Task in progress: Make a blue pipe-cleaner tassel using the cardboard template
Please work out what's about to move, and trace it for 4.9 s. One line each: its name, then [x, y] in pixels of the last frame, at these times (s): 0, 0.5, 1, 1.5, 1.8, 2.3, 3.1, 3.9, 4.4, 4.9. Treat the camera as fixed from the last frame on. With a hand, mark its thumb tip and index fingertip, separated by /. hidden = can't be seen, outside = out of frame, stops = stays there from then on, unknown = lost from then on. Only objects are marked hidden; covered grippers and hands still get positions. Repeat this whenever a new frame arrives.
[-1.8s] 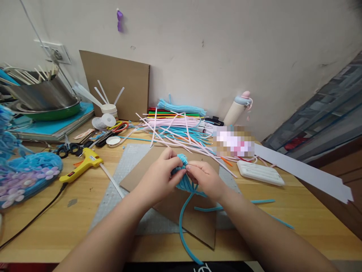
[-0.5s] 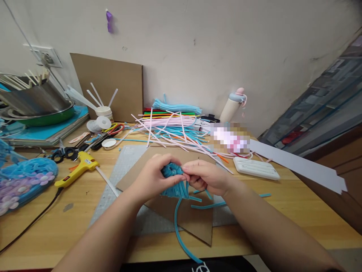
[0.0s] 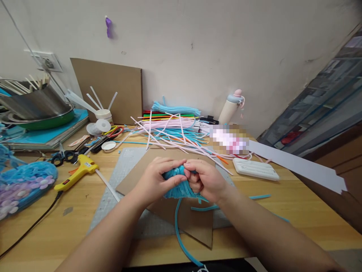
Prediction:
blue woven pipe-cleaner tassel: [178, 184] [177, 183] [178, 183] [175, 181] [178, 167] [168, 158] [181, 168] [166, 155] [171, 158] [172, 159]
left hand: [184, 178]/[186, 161] [184, 178]/[183, 173] [183, 175]/[181, 174] [180, 173]/[181, 170] [174, 166]/[178, 169] [155, 148]/[155, 149] [168, 160]/[167, 164] [152, 156]/[154, 157] [157, 158]/[160, 162] [160, 157]/[160, 160]
right hand: [184, 165]/[190, 175] [183, 172]/[190, 183] [189, 169]/[200, 176] [188, 167]/[199, 175] [185, 167]/[190, 181] [191, 156]/[192, 155] [183, 167]/[180, 168] [177, 169]/[176, 156] [180, 163]/[175, 161] [178, 164]/[177, 164]

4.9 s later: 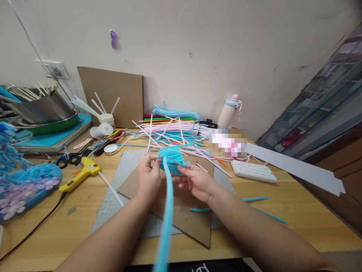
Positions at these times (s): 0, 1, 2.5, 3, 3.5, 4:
blue woven pipe-cleaner tassel: [171, 161] [163, 154] [169, 159] [170, 159] [173, 160] [173, 161]
left hand: [160, 159]/[160, 162] [153, 158]/[155, 160] unknown
right hand: [177, 166]/[176, 166] [187, 164]/[183, 164] [179, 164]/[175, 163] [182, 161]/[180, 162] [183, 162]/[183, 163] [180, 165]/[181, 166]

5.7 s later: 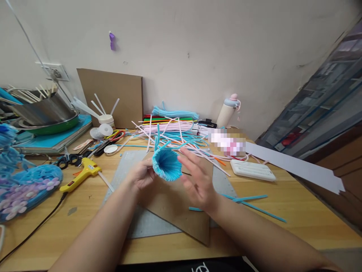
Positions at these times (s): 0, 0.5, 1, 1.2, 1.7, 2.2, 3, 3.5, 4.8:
blue woven pipe-cleaner tassel: hidden [170, 175] [170, 169] [165, 165] [162, 164] [159, 159] [173, 169] [174, 168] [178, 166]
right hand: [185, 177]/[178, 159] [168, 195]/[163, 167] [174, 193]/[176, 169] [178, 189]/[176, 174] [169, 188]/[160, 172] [178, 183]/[168, 177] [173, 186]/[165, 163] [169, 187]/[163, 166] [184, 173]/[193, 151]

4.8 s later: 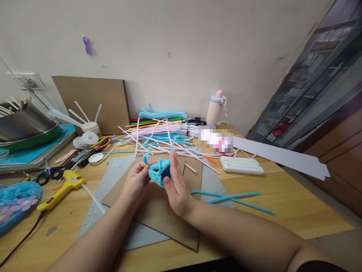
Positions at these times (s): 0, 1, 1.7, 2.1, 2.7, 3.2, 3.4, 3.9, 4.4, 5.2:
blue woven pipe-cleaner tassel: [160, 172] [156, 177] [163, 182] [150, 166] [157, 171] [153, 172] [161, 173] [162, 175] [156, 177] [155, 187]
right hand: [165, 179]/[174, 155] [164, 175]/[163, 165] [165, 173]/[161, 169] [171, 168]/[171, 160] [171, 163]/[161, 167] [156, 181]/[153, 170] [162, 172]/[159, 169] [164, 169]/[162, 168] [164, 171]/[162, 158] [160, 180]/[159, 176]

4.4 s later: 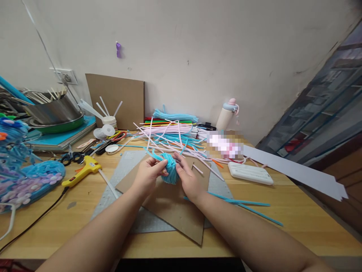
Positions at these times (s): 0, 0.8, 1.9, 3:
blue woven pipe-cleaner tassel: [169, 168] [168, 177] [171, 172] [166, 163]
left hand: [168, 161]/[164, 165] [168, 168]/[171, 168] [164, 160]/[166, 158] [158, 155]/[157, 155]
right hand: [177, 164]/[175, 154] [174, 171]/[173, 168] [178, 159]/[170, 159] [173, 166]/[171, 168]

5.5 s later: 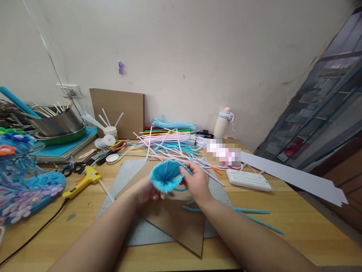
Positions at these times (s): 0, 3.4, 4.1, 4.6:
left hand: [164, 174]/[165, 177] [168, 172]/[165, 179] [170, 181]/[166, 184] [172, 179]/[165, 185]
right hand: [179, 168]/[180, 169] [173, 175]/[171, 173] stops

